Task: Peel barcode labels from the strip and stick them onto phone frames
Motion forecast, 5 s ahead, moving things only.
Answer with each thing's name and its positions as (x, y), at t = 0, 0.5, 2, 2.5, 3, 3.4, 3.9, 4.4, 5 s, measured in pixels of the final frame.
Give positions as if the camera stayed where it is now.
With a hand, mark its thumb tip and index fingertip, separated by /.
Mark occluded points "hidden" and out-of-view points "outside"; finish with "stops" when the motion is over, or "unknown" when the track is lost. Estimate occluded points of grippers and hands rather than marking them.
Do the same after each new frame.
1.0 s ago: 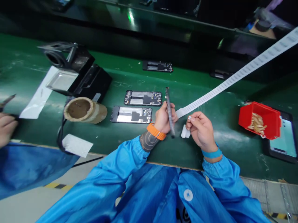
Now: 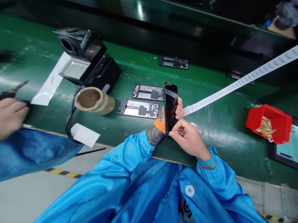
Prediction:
black phone frame: (170, 109) (179, 101) hidden hidden hidden hidden hidden hidden hidden
black phone frame: hidden hidden hidden hidden hidden (193, 102) (193, 112) (178, 102) (183, 112)
long white barcode label strip: (242, 82) (281, 61) outside outside outside outside outside outside (277, 45)
left hand: (174, 97)/(177, 104) (161, 92)/(171, 93) unknown
right hand: (168, 132)/(174, 134) (185, 119)/(185, 115) (216, 109)/(213, 106) (214, 109)/(211, 106) (218, 107)/(215, 107) (205, 113)/(203, 104) (195, 106)/(191, 107) (193, 105)/(199, 99) (201, 110)/(201, 102)

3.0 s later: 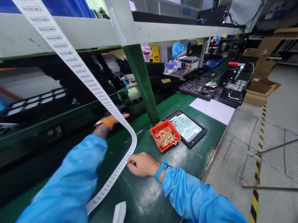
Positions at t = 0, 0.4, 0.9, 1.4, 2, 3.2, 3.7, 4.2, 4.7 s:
black phone frame: hidden (85, 209) (92, 221) outside outside outside outside outside outside
long white barcode label strip: (95, 88) (95, 111) (94, 116) (107, 116) (96, 120) (74, 143) (94, 158) (95, 149) (81, 138)
folded white label paper: (120, 212) (120, 212) (120, 212) (120, 212) (120, 212) (120, 212) (121, 204) (123, 196) (125, 188)
small barcode label: hidden hidden hidden hidden hidden (101, 199) outside outside hidden
left hand: (127, 109)/(121, 111) (94, 216)/(75, 210) outside/(90, 209) outside/(61, 212) outside/(89, 206) outside outside outside outside
right hand: (128, 165)/(127, 166) (105, 204)/(104, 189) (85, 215)/(93, 210) (103, 195)/(109, 178) (116, 187)/(111, 179) (99, 203)/(105, 200) outside outside (120, 207)/(114, 195)

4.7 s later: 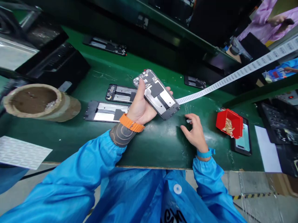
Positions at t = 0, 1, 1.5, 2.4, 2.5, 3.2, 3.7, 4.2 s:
black phone frame: (156, 94) (153, 102) (169, 123) (167, 122) (168, 123) (167, 123) (166, 119) (172, 124)
long white barcode label strip: (237, 74) (249, 72) stops
folded white label paper: (189, 121) (196, 115) (196, 115) (196, 115) (196, 115) (196, 115) (197, 110) (184, 119)
left hand: (142, 76)/(161, 84) (147, 84)/(166, 91) (170, 110)/(181, 117) (166, 107)/(180, 114) (165, 106)/(180, 113) (162, 105)/(181, 113) (163, 99)/(178, 110) (174, 113)/(180, 122)
right hand: (183, 127)/(184, 118) (170, 118)/(167, 117) (178, 120)/(175, 120) (178, 120)/(174, 121) (178, 120)/(174, 120) (178, 120)/(174, 121) (193, 114)/(194, 113) (185, 112)/(183, 116)

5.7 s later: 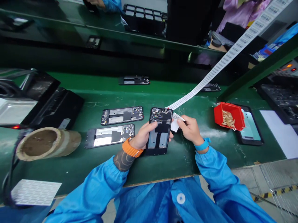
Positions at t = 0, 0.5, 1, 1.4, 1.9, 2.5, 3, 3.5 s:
black phone frame: (159, 131) (159, 131) (160, 131) (159, 130) (159, 130) (160, 130) (158, 130) (165, 137)
folded white label paper: (176, 122) (177, 126) (176, 128) (175, 127) (175, 127) (175, 127) (175, 125) (183, 121)
left hand: (156, 122)/(171, 123) (159, 124)/(171, 121) (164, 125)/(171, 123) (160, 119)/(172, 122) (158, 116)/(173, 122) (158, 117)/(173, 121) (157, 116)/(171, 120) (172, 126)/(171, 126)
right hand: (177, 120)/(179, 126) (177, 121)/(177, 123) (176, 121)/(174, 123) (177, 122)/(174, 122) (177, 121)/(175, 124) (177, 121)/(175, 124) (174, 124)/(174, 120) (184, 118)/(182, 119)

